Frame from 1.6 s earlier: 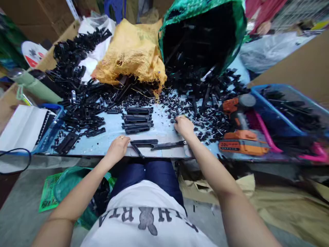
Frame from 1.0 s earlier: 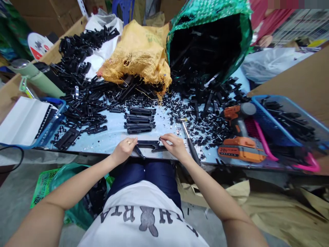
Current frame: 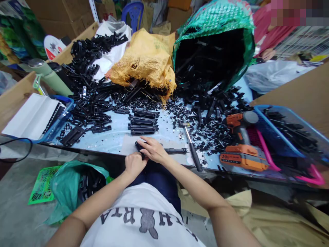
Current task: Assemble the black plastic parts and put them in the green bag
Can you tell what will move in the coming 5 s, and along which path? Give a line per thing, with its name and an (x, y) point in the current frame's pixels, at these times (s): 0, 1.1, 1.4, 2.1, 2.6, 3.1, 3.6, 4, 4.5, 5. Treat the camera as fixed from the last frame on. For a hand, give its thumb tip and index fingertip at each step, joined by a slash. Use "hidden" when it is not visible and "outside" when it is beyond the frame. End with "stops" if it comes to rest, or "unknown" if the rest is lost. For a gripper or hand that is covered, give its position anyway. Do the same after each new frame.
black plastic channel housing: (143, 147) (151, 146) (156, 175) (146, 144) (145, 135) (141, 134) stops
long black plastic arm: (173, 151) (166, 151) (167, 183) (154, 148) hidden hidden hidden hidden hidden hidden
black plastic channel housing: hidden hidden hidden hidden (144, 90) (172, 136) (171, 139) (163, 145) (159, 143) (156, 150)
short black plastic lever: hidden hidden hidden hidden hidden (118, 113) (118, 115) (151, 139) (155, 133) (145, 147)
left hand: (145, 156)/(140, 159) (155, 147)/(148, 144) (150, 162)/(145, 166) (151, 153)/(152, 141) (136, 130)/(138, 122) (115, 114)/(117, 113) (120, 118)/(120, 114) (153, 140)/(155, 132) (152, 139)/(154, 129) (148, 148)/(145, 135)
right hand: (144, 151)/(139, 142) (166, 155)/(175, 153) (176, 184)/(174, 176) (159, 127)/(160, 122) (142, 98)/(148, 94) (175, 143)/(177, 140) (169, 135)/(171, 128) (164, 135)/(160, 129) (158, 141)/(157, 127) (168, 127)/(167, 121)

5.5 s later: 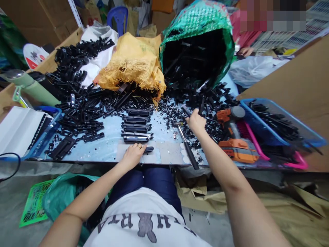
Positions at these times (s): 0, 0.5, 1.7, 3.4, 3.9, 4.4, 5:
black plastic channel housing: (144, 150) (139, 151) (148, 153) (148, 153) (148, 153) (148, 153) (135, 154)
long black plastic arm: (187, 113) (163, 158) (165, 162) stops
left hand: (142, 152)/(147, 146) (153, 155)/(153, 149) (169, 126)/(170, 126) (151, 171)/(156, 162) unknown
right hand: (187, 117)/(194, 113) (160, 163)/(163, 159) (174, 143)/(173, 140) (150, 152)/(149, 152) (65, 160)/(72, 177) (127, 139)/(97, 150) (133, 154)/(125, 149)

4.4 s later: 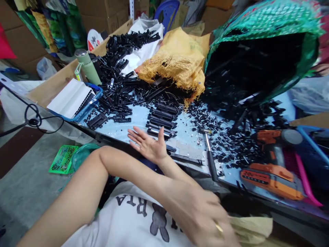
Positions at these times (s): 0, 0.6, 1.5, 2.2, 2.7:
black plastic channel housing: (169, 148) (156, 145) (157, 144) (162, 145) (160, 146)
left hand: (200, 213)/(202, 208) (157, 153)/(151, 155) (155, 151)/(151, 153) (154, 139)/(154, 139) (171, 158)/(172, 146)
right hand: (162, 127)/(133, 128) (156, 144)/(150, 137) (162, 141)/(157, 136) (178, 143)/(177, 140) (174, 155)/(172, 148)

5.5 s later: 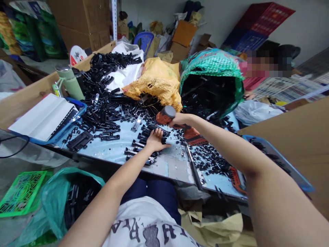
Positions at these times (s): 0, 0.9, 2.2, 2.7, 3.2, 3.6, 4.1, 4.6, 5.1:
orange cordless impact driver: (179, 123) hidden (143, 144) (178, 129) (189, 128) (185, 131) (181, 137) (181, 147) (179, 153)
batch of assembled black plastic parts: (147, 143) (145, 145) (142, 153) (149, 145) (150, 145) (148, 147) (146, 144) stops
left hand: (171, 146)/(162, 132) (170, 147)/(161, 132) (165, 156)/(160, 143) (159, 145)/(151, 133) (158, 136)/(157, 128) (157, 135)/(157, 128) (153, 148)/(152, 140) (152, 166)/(152, 150) (151, 165)/(153, 151)

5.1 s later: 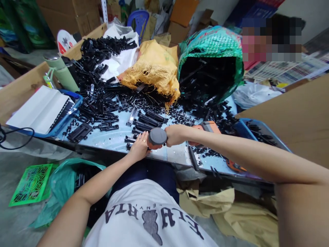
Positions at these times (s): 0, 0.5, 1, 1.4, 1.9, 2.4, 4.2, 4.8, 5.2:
orange cordless impact driver: (176, 136) (214, 150) (222, 140) (221, 141) (222, 144) stops
black plastic channel housing: hidden hidden hidden hidden hidden hidden hidden (127, 121) (149, 130)
short black plastic lever: hidden hidden hidden hidden hidden hidden (120, 122) (112, 128) (112, 128)
left hand: (151, 151)/(152, 138) (153, 149)/(153, 145) (155, 149)/(153, 146) (141, 144)/(140, 142) (132, 143)/(133, 141) (137, 156)/(137, 159) unknown
right hand: (170, 146)/(169, 143) (197, 147)/(198, 145) (209, 134)/(212, 134) (208, 135)/(210, 134) (208, 122)/(212, 118) (156, 119)/(154, 114) (97, 179)/(95, 174) (131, 122)/(127, 117) (151, 133)/(150, 126)

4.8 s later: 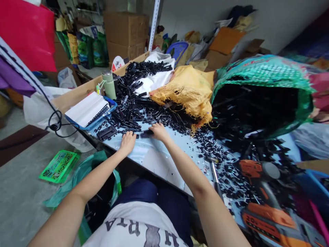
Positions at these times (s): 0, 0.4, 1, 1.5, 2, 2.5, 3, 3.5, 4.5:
black plastic channel housing: (148, 132) (168, 147) (178, 151) (174, 150) (165, 164) (171, 155) (176, 163) (178, 159) (169, 166)
short black plastic lever: (134, 136) (134, 136) (150, 148) (159, 154) (159, 155) (166, 159) (174, 163) (179, 156) hidden
left hand: (133, 138)/(136, 137) (138, 140)/(139, 137) (149, 151)/(148, 144) (156, 154)/(157, 152) (155, 156)/(157, 152) (162, 159)/(164, 154) (170, 164)/(173, 159) (173, 157)/(176, 152) (165, 164)/(170, 156)
right hand: (152, 135)/(149, 130) (170, 152)/(171, 144) (159, 196)/(155, 186) (175, 158)/(176, 149) (164, 167)/(165, 159) (169, 157)/(168, 149) (177, 167)/(173, 156) (174, 162)/(176, 150) (236, 132)/(237, 131)

